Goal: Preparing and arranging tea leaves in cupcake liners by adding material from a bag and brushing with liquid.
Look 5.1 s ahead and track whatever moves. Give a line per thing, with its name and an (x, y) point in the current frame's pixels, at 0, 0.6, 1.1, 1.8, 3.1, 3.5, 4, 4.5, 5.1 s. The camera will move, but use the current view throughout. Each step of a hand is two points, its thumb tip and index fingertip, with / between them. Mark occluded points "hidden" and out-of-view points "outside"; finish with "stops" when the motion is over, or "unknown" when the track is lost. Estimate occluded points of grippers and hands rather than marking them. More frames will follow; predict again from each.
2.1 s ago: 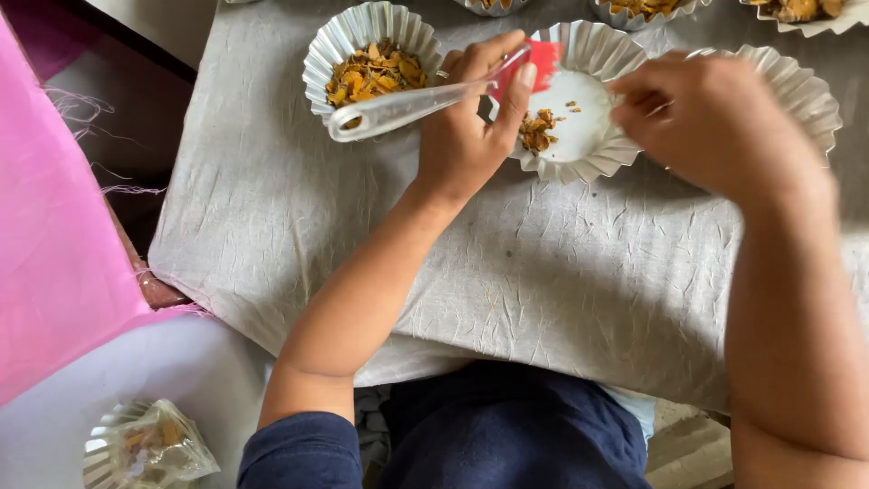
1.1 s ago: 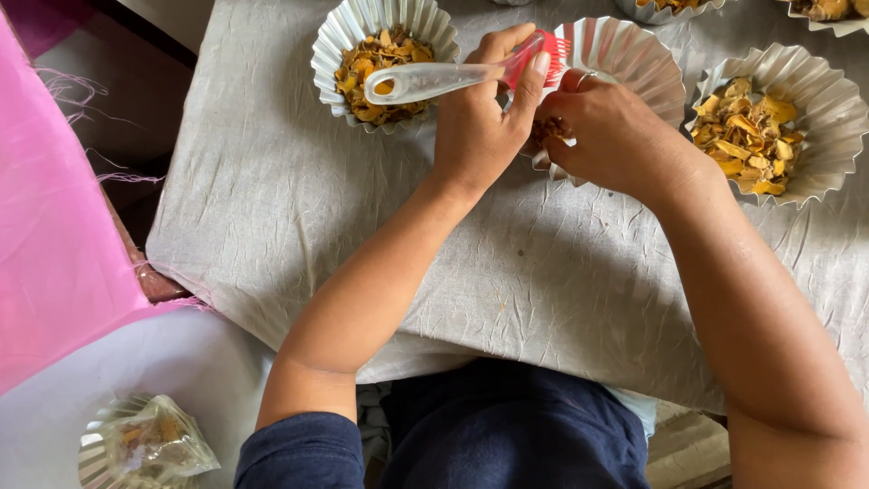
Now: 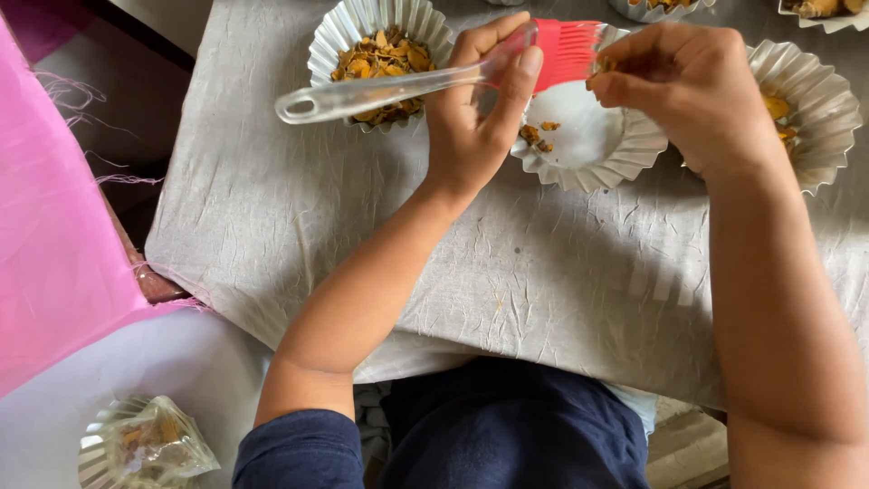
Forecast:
red silicone brush with clear handle: (448, 79) (499, 86) (471, 80) (479, 68) (474, 67) (475, 67) (458, 75) (451, 74) (465, 69)
left hand: (531, 64)/(526, 24) (575, 103)/(574, 74) (547, 73)/(540, 36) (540, 69)/(532, 33) (539, 65)/(529, 33) (540, 67)/(531, 34) (540, 66)/(533, 32) (543, 69)/(543, 40) (538, 63)/(532, 34)
right hand: (594, 87)/(602, 61) (772, 127)/(772, 102) (720, 78)/(717, 62) (554, 148)/(530, 128) (541, 127)/(547, 137) (538, 147)/(526, 140) (585, 123)/(576, 112) (678, 64)/(684, 57) (625, 99)/(596, 81)

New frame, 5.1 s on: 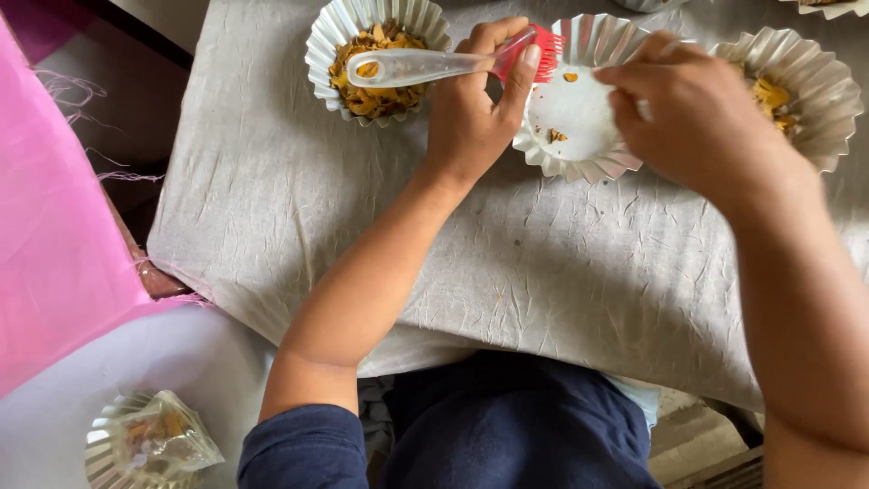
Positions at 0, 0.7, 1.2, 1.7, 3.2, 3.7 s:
left hand: (531, 55)/(526, 26) (531, 55)/(529, 29) (531, 56)/(531, 27) (528, 55)/(529, 29) (537, 57)/(535, 33) (541, 65)/(544, 32)
right hand: (620, 91)/(591, 73) (556, 146)/(555, 145) (570, 140)/(571, 142) (557, 147)/(550, 134) (592, 147)/(584, 146) (639, 81)/(647, 75)

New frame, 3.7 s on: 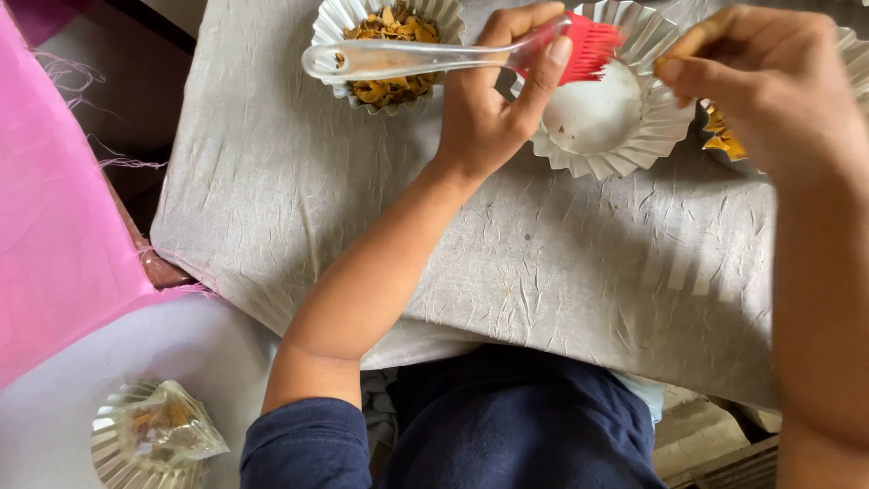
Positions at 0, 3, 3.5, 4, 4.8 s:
red silicone brush with clear handle: (464, 57) outside stops
fluted metal cup: (606, 92) outside outside outside hidden
fluted metal cup: (774, 109) (669, 109) (644, 83) stops
clear plastic bag: hidden hidden outside (755, 102) (761, 114)
left hand: (561, 53)/(564, 16) (615, 189)/(629, 144) (646, 194)/(644, 96) (701, 141)/(714, 63) (695, 178)/(724, 98)

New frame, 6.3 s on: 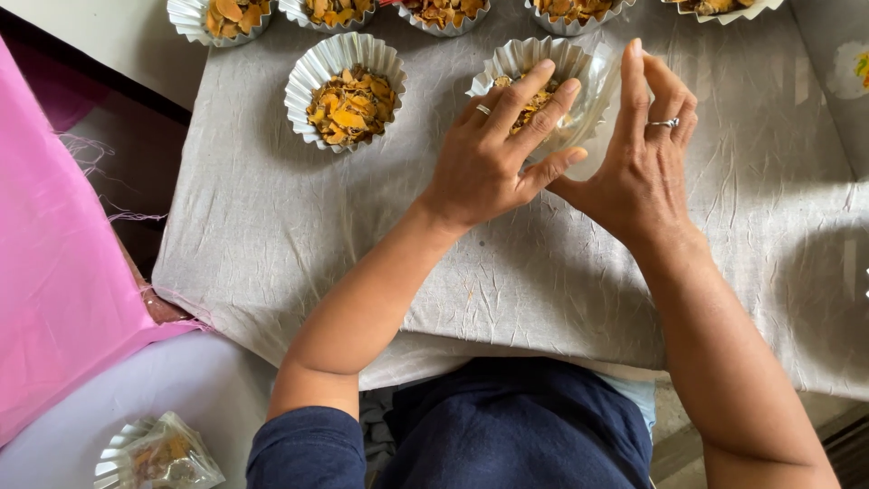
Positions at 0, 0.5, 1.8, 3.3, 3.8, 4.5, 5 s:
fluted metal cup: (534, 95) (534, 95) (534, 95) (534, 129) (534, 137) stops
clear plastic bag: (592, 106) (583, 132) (567, 157) (615, 98) (589, 114) (616, 108) (575, 127)
left hand: (583, 152)/(576, 87) (580, 191)/(576, 143) (567, 196)/(581, 142) (553, 199)/(541, 189) (537, 181)/(553, 137) (532, 136)/(539, 112) (547, 122)/(547, 93)
right hand: (558, 153)/(633, 55) (535, 178)/(605, 64) (516, 231)/(561, 96) (594, 150)/(616, 40) (574, 157)/(581, 57) (599, 156)/(619, 45) (555, 170)/(572, 67)

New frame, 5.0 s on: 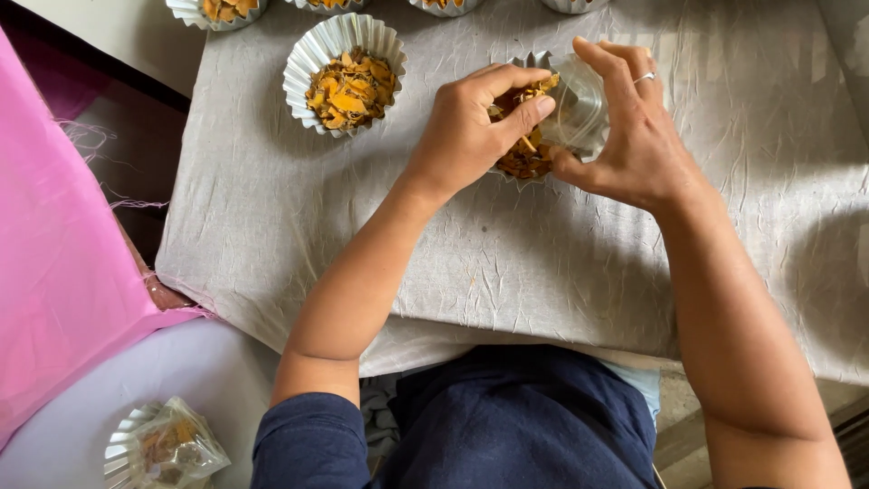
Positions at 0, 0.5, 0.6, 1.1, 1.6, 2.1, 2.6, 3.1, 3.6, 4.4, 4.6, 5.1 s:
clear plastic bag: (581, 109) (576, 106) (577, 107) (603, 84) (668, 62) (646, 71) (636, 73) (633, 83) (632, 85) (601, 82) (607, 82) (631, 74)
left hand: (551, 104)/(552, 73) (559, 103)/(540, 96) (553, 101)/(565, 82) (545, 98)/(544, 65) (523, 123)/(563, 85) (570, 154)/(559, 101) (555, 152)/(559, 106) (567, 139)/(575, 115) (562, 101)/(567, 71) (561, 88)/(605, 48) (577, 86)/(597, 51) (592, 103)/(605, 63)
right hand: (560, 154)/(579, 46) (551, 158)/(575, 42) (550, 156)/(578, 40) (572, 140)/(611, 21) (614, 117)/outside (605, 128)/(664, 4) (601, 135)/(647, 8) (602, 142)/(643, 19) (606, 143)/(645, 22) (563, 146)/(623, 15) (570, 140)/(627, 13) (587, 124)/(652, 9)

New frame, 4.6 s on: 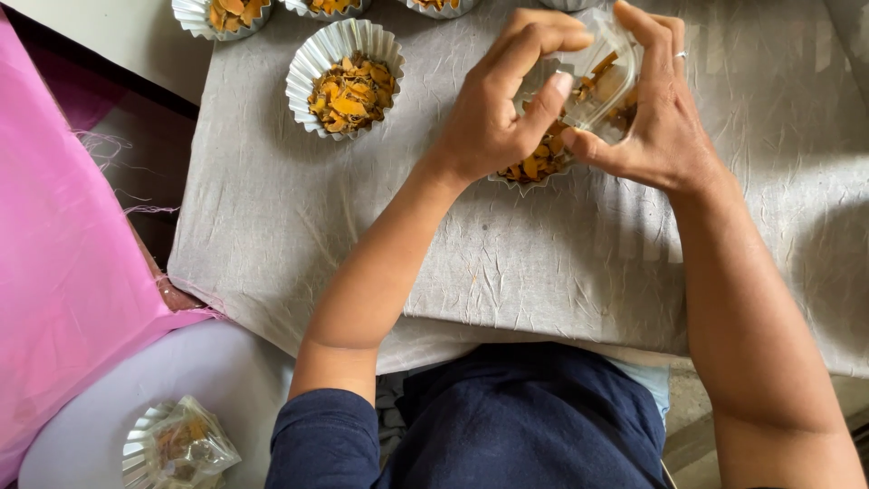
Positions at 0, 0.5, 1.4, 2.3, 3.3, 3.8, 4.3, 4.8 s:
clear plastic bag: (600, 79) (624, 70) (612, 85) (588, 91) (591, 91) (609, 74) (622, 69) (623, 65)
dried yellow slice: hidden hidden hidden (436, 203) hidden hidden hidden (458, 170)
left hand: (569, 84)/(588, 48) (584, 100)/(598, 60) (534, 139)/(524, 135) (562, 92)/(562, 51) (574, 84)/(590, 46) (586, 106)/(607, 89) (442, 212)/(430, 202) (453, 178)/(452, 183)
right hand: (565, 137)/(618, 10) (582, 121)/(643, 5) (583, 142)/(617, 24) (555, 146)/(593, 32) (560, 143)/(601, 20) (568, 134)/(617, 11) (576, 127)/outside (578, 124)/outside

